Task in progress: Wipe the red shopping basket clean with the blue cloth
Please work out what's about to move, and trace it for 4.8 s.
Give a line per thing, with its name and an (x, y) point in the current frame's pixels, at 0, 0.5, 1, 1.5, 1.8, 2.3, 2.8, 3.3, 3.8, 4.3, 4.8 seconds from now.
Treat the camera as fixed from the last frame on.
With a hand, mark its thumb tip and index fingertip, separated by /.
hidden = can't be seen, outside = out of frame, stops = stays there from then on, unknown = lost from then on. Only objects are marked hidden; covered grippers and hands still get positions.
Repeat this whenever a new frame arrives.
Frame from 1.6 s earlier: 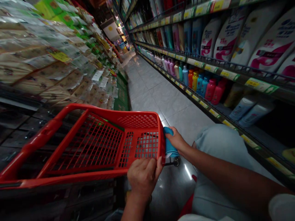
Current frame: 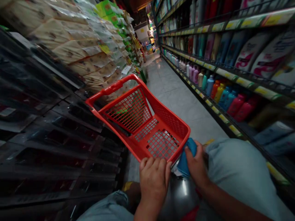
red shopping basket cart: (145, 126) (144, 117) (138, 119) (135, 121) (135, 121) (134, 122) (138, 123) (142, 122) stops
blue cloth: (186, 157) (174, 159) (177, 150) (172, 161) (166, 149) (160, 142) (165, 151) (167, 147) (165, 154) (166, 153) (167, 156)
left hand: (168, 161)/(166, 166) (164, 153)/(159, 159) (152, 154)/(147, 160) (166, 138)/(162, 143) (161, 140)/(157, 144) (154, 146)/(152, 148) (159, 152)/(156, 154) (162, 148)/(158, 158) (160, 150)/(157, 158) (157, 154)/(153, 167) (153, 159)/(148, 173)
right hand: (188, 144)/(192, 140) (175, 152)/(179, 147) (179, 142)/(178, 135) (170, 151)/(168, 142) (167, 150)/(163, 134) (163, 147)/(160, 131) (163, 145)/(161, 135) (168, 150)/(162, 138) (167, 157)/(162, 144) (165, 154)/(161, 145) (166, 153)/(164, 144)

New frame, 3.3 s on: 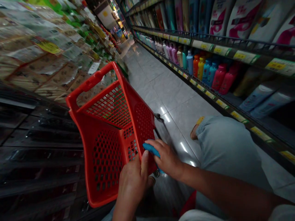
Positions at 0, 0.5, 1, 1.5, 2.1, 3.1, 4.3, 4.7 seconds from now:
red shopping basket cart: (116, 132) (117, 131) (116, 133) (118, 130) (121, 126) (118, 125) (115, 121) (116, 123)
blue cloth: (152, 150) (152, 157) (154, 154) (158, 155) (158, 152) (154, 136) (152, 121) (147, 108)
left hand: (145, 155)/(145, 164) (142, 159)/(144, 166) (139, 165)/(139, 179) (136, 172)/(135, 188) (134, 169)/(131, 186) (136, 124)/(133, 133) (134, 120)/(134, 127) (135, 122)/(136, 127)
right hand: (155, 153)/(144, 142) (156, 159)/(147, 148) (154, 155)/(148, 148) (156, 153)/(152, 145) (156, 143)/(157, 137) (151, 130)/(148, 125) (152, 115)/(151, 111) (145, 106)/(143, 100)

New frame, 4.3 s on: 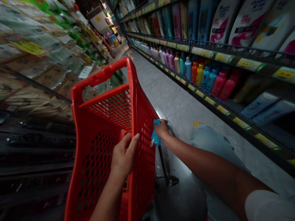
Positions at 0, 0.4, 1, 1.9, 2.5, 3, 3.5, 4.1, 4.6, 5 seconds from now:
red shopping basket cart: (115, 138) (116, 142) (119, 141) (116, 143) (112, 147) (109, 157) (109, 166) (97, 195) outside outside
blue cloth: (156, 132) (151, 119) (149, 134) (163, 114) (162, 116) (182, 97) (199, 90) (170, 90) (167, 119) (233, 176)
left hand: (139, 136)/(138, 143) (140, 138)/(140, 144) (140, 144)/(134, 156) (141, 129)/(137, 135) (137, 124)/(136, 131) (130, 149)/(132, 154) (116, 179)/(127, 179) outside outside unknown
right hand: (156, 125)/(155, 120) (149, 117)/(147, 110) (149, 130)/(143, 124) (162, 112)/(163, 102) (161, 112)/(161, 103) (178, 97)/(171, 78) (190, 93)/(174, 81) (165, 97)/(156, 87) (169, 129)/(160, 115) (220, 191)/(187, 153)

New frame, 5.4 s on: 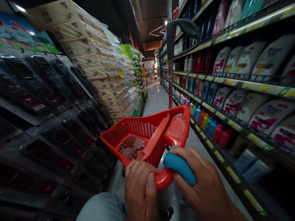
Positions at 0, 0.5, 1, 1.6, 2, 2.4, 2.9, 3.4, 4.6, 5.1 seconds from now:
red shopping basket cart: (145, 141) (146, 141) (140, 138) (142, 138) (139, 133) (132, 134) (136, 133) (139, 135) (132, 134) (128, 133)
blue cloth: (180, 167) (182, 142) (185, 132) (189, 131) (185, 138) (169, 151) (160, 153) (154, 167) (145, 166) (140, 156)
left hand: (149, 176)/(161, 178) (116, 170)/(131, 179) (94, 162)/(108, 162) (80, 151)/(97, 148) (140, 159)/(143, 142) (162, 151)/(154, 152) (151, 148)/(142, 157) (138, 147)/(126, 159) (132, 143)/(120, 150) (124, 147)/(115, 152)
right hand: (177, 164)/(170, 152) (180, 137)/(177, 126) (179, 132)/(178, 124) (185, 128)/(183, 121) (178, 133)/(174, 128) (167, 143)/(164, 135) (158, 150)/(160, 143) (153, 161)/(154, 154) (145, 161)/(147, 154) (140, 148)/(140, 141)

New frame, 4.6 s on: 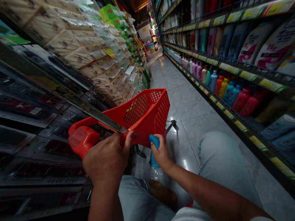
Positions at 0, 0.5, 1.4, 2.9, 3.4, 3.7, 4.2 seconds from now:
red shopping basket cart: (129, 123) (124, 123) (121, 124) (125, 126) stops
blue cloth: (154, 149) (146, 141) (145, 128) (156, 151) (160, 138) (162, 134) (163, 134)
left hand: (130, 134)/(119, 142) (122, 139)/(115, 145) (134, 124)/(136, 127) (133, 125)/(135, 128) (133, 126)/(135, 129) (132, 128)/(134, 130) (132, 129)/(133, 132)
right hand: (154, 144)/(155, 137) (145, 134)/(143, 127) (146, 126)/(146, 119) (157, 149)/(158, 140) (159, 135)/(161, 129) (163, 130)/(165, 125) (166, 128)/(167, 123)

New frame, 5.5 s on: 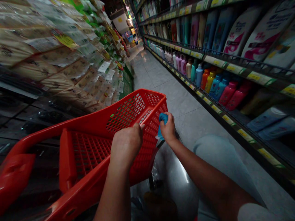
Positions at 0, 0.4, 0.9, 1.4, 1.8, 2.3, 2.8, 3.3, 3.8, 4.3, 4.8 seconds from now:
red shopping basket cart: (108, 140) (107, 140) (106, 143) (110, 142) (112, 144) (116, 145) (117, 144) (122, 143) (122, 138) (121, 142) (124, 141)
blue cloth: (162, 124) (163, 133) (165, 125) (171, 123) (177, 134) (186, 135) (189, 145) (188, 150) (186, 157) (182, 153) (183, 153)
left hand: (141, 127)/(136, 132) (140, 129)/(134, 134) (138, 132)/(132, 136) (135, 140)/(128, 143) (132, 146)/(125, 150) (133, 159)/(122, 163) (184, 139)/(176, 144) (182, 154)/(175, 156) (174, 162)/(167, 169) (173, 169)/(172, 176) (171, 174)/(171, 180)
right hand: (163, 120)/(163, 113) (164, 130)/(165, 123) (167, 120)/(167, 113) (172, 120)/(174, 112) (176, 126)/(177, 120) (186, 131)/(186, 122) (188, 142)/(186, 132) (187, 142)/(184, 132) (184, 149)/(182, 138) (182, 153)/(179, 140) (184, 147)/(183, 132)

